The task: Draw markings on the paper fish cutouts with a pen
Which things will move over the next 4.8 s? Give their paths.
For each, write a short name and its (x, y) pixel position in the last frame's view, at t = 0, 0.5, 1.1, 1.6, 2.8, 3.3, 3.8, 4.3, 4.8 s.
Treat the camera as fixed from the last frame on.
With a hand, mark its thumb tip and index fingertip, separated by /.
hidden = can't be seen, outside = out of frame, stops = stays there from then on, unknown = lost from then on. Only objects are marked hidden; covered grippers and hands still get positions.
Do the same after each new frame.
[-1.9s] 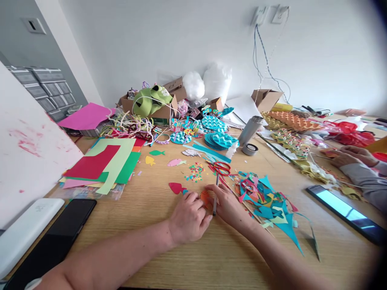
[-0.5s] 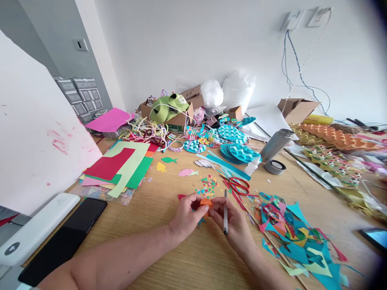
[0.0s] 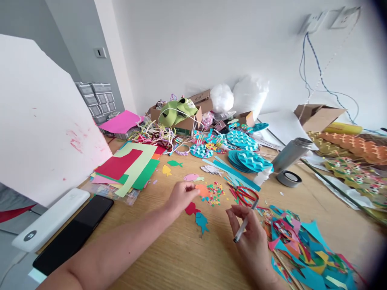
pen: (246, 222) (243, 221) (241, 221) (240, 222) (222, 236) (231, 227) (225, 227) (235, 220) (254, 219)
orange paper fish: (202, 190) (189, 175) (190, 176) hidden hidden hidden hidden (188, 176) (188, 176)
blue paper fish: (201, 222) (201, 222) (201, 222) (201, 222) (202, 219) (209, 223) (211, 225) (216, 227) (217, 225)
left hand: (200, 189)/(197, 196) (188, 175)/(184, 173) (189, 179)/(187, 172) (189, 180)/(196, 177) (188, 183)/(199, 177) (188, 181)/(199, 177) (197, 184)/(207, 186) (201, 225)/(210, 226) (212, 247)/(217, 234)
right hand: (228, 212)/(231, 209) (226, 214)/(227, 212) (225, 215)/(226, 213) (225, 215)/(226, 214) (210, 236)/(203, 226) (218, 222)/(217, 222) (211, 232)/(208, 217) (225, 217)/(219, 212) (254, 208)/(236, 200)

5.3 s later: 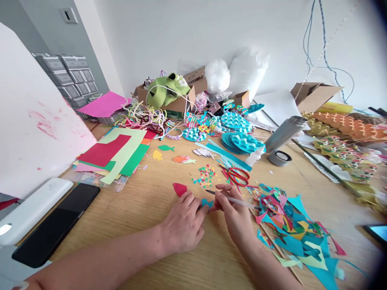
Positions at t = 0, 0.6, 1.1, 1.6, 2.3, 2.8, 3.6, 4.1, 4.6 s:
left hand: (202, 223)/(208, 210) (209, 227)/(210, 216) (211, 230)/(210, 215) (208, 227)/(211, 216) (210, 229)/(211, 216) (209, 227)/(211, 217) stops
right hand: (217, 189)/(217, 188) (214, 194)/(213, 193) (216, 194)/(215, 194) (219, 192)/(221, 197) (217, 197)/(221, 201) (213, 199)/(221, 203) stops

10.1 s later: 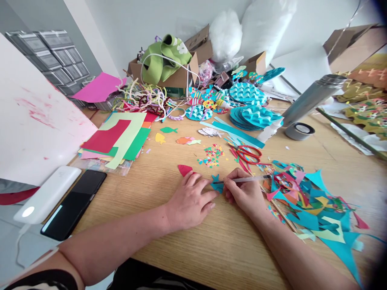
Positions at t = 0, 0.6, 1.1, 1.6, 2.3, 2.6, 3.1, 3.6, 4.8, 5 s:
pen: (242, 180) (241, 180) (241, 180) (241, 180) (241, 180) (241, 180) (241, 180) (241, 181) (238, 184) (234, 188)
right hand: (221, 180)/(228, 183) (221, 180)/(228, 184) (220, 180)/(229, 184) (220, 180)/(228, 184) (220, 180)/(228, 184) (221, 181)/(228, 184) (221, 182)/(228, 185) (221, 182)/(229, 185) (225, 173)/(218, 173) (220, 177)/(213, 174)

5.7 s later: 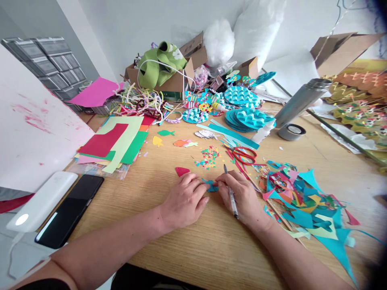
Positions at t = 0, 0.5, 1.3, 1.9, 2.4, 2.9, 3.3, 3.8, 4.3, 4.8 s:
pen: (231, 193) (234, 189) (239, 187) (240, 179) (239, 181) stops
left hand: (208, 198)/(211, 189) (208, 199)/(211, 192) (207, 200)/(211, 192) (208, 201)/(211, 195) (211, 204)/(214, 195) (212, 206)/(214, 197) (212, 206)/(214, 197) (213, 208)/(213, 198) stops
right hand: (220, 182)/(214, 185) (223, 179)/(216, 179) (226, 177)/(221, 173) (223, 174)/(225, 177) (220, 177)/(227, 182) (218, 178)/(226, 182) stops

